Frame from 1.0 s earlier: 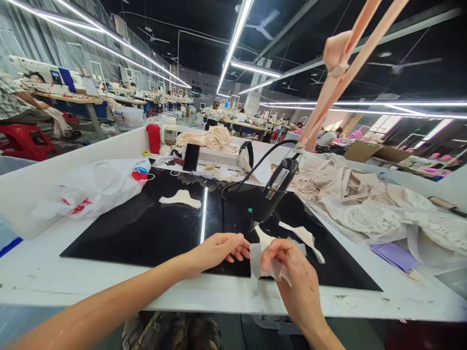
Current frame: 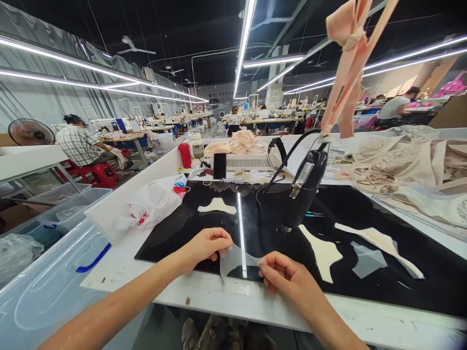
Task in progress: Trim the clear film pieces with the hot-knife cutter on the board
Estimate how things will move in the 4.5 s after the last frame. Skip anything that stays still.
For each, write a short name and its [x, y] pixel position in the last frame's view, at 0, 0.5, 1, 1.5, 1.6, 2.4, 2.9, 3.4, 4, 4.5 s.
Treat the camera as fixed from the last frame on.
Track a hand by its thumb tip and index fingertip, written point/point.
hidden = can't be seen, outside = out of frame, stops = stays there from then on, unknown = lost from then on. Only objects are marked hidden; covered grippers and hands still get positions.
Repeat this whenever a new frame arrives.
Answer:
clear film piece: [237, 261] [230, 257] [239, 244] [247, 244] [247, 244] [243, 244] stops
clear film piece: [368, 260] [368, 260] [368, 260] [368, 260] [366, 257] [340, 267] [261, 258] [248, 267] [250, 261] [249, 260]
left hand: [234, 244]/[229, 248] [228, 240]/[224, 244] [229, 230]/[232, 226] [233, 247]/[240, 246] [233, 247]/[240, 247] [252, 257]/[261, 253] [266, 269]/[263, 272] [244, 250]/[237, 253] [239, 251]/[234, 253] [237, 250]/[232, 252]
right hand: [259, 264]/[261, 275] [253, 266]/[256, 277] [262, 260]/[261, 261] [363, 271]/[358, 268] [371, 276]/[367, 268] [347, 262]/[347, 280] [273, 255]/[265, 248] [263, 275]/[261, 282] [270, 263]/[269, 263] [269, 265]/[271, 271]

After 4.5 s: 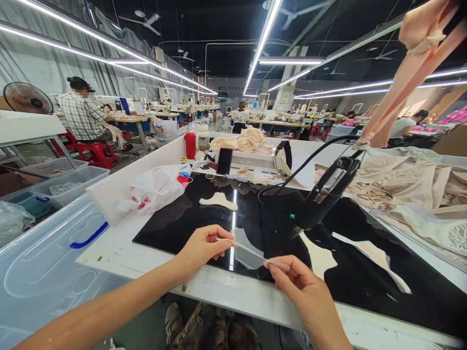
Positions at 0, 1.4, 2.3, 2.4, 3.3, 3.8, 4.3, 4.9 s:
clear film piece: [250, 256] [246, 264] [242, 234] [243, 235] [241, 238] [242, 239] [241, 239] [244, 235]
left hand: [239, 245]/[232, 246] [252, 258]/[244, 264] [242, 231]/[238, 226] [241, 231]/[236, 230] [239, 238]/[234, 240] [239, 238]/[234, 241] [238, 238]/[234, 241] [243, 245]/[245, 246]
right hand: [268, 263]/[267, 269] [276, 252]/[273, 244] [254, 238]/[249, 238] [252, 240]/[248, 238] [248, 242]/[245, 242] stops

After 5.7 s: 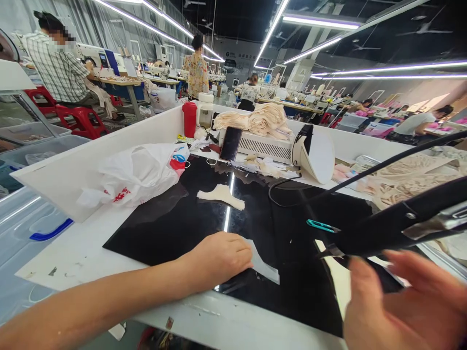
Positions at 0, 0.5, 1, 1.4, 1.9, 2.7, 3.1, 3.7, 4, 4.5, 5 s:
black hot-knife cutter: [405, 216] [376, 205] [326, 201] [330, 201] [328, 197] [315, 196] [338, 193] [405, 240] [415, 240] [404, 240] [400, 241]
left hand: [252, 265]/[247, 263] [253, 269]/[249, 267] [253, 268]/[250, 265] [254, 269]/[251, 264] [252, 269]/[250, 263] [250, 269]/[248, 264] [258, 279]/[254, 264] [258, 284]/[256, 266] [256, 282]/[256, 267] stops

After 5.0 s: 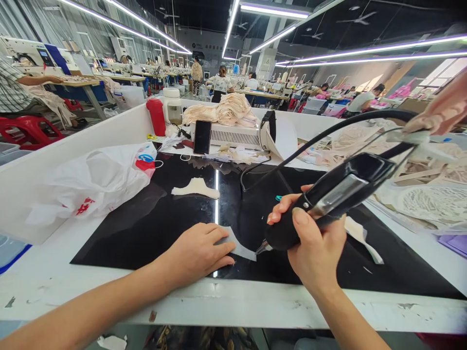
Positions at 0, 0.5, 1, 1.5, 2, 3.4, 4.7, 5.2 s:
clear film piece: [237, 245] [237, 245] [220, 241] [223, 244] [219, 245] [214, 247] stops
clear film piece: [237, 245] [237, 245] [220, 241] [223, 244] [219, 245] [214, 247] stops
black hot-knife cutter: [330, 198] [340, 203] [277, 183] [255, 179] [246, 184] stops
left hand: [232, 260]/[233, 247] [232, 259]/[235, 246] [197, 243]/[202, 233] [202, 256]/[201, 248] [201, 253]/[200, 251] [193, 267]/[197, 256] [188, 252]/[196, 244] [192, 253]/[201, 245]
right hand: [291, 207]/[305, 194] [301, 209]/[312, 195] [242, 195]/[256, 179] [221, 192]/[239, 177] [211, 198]/[229, 182] [208, 199]/[226, 184] [212, 200]/[230, 182] [209, 202]/[227, 186]

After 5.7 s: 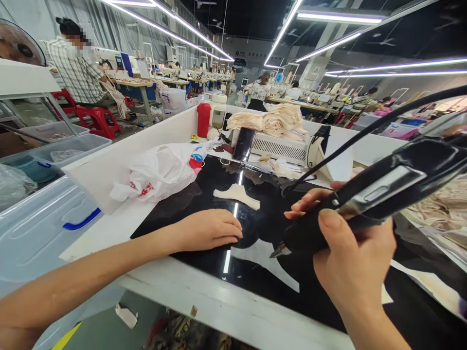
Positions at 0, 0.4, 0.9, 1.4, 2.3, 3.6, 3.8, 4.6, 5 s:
black hot-knife cutter: [372, 196] [375, 206] [359, 203] [359, 206] [359, 207] [387, 206] [375, 200] [353, 196] [348, 193]
left hand: [238, 241]/[243, 241] [245, 262]/[268, 248] [245, 272]/[269, 247] [244, 275]/[270, 248] [245, 270]/[257, 256] [257, 267]/[267, 233] [253, 271]/[263, 245] stops
right hand: [315, 205]/[336, 189] [324, 205]/[344, 195] [310, 204]/[331, 194] [310, 208]/[328, 197] [315, 210]/[330, 199] [332, 203]/[355, 197] [325, 196]/[347, 192] [313, 192]/[333, 189] [311, 192]/[330, 188]

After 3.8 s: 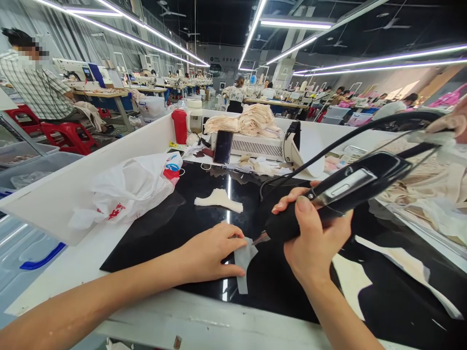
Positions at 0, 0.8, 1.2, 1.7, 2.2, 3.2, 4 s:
clear film piece: [244, 257] [245, 259] [246, 259] [244, 264] [243, 270] [244, 272] [246, 273]
clear film piece: [244, 257] [245, 259] [246, 259] [244, 264] [243, 270] [244, 272] [246, 273]
black hot-knife cutter: [337, 194] [319, 192] [315, 190] [355, 205] [352, 209] [351, 224] [356, 240]
left hand: [242, 280]/[250, 250] [242, 280]/[250, 254] [242, 280]/[250, 253] [250, 296]/[262, 258] [250, 303]/[262, 262] [253, 304]/[262, 266] [252, 307]/[265, 265]
right hand: [294, 195]/[314, 188] [283, 192]/[302, 186] [282, 192]/[300, 186] [307, 207]/[326, 198] [301, 212]/[321, 201] [301, 226]/[319, 211] [305, 242]/[320, 223]

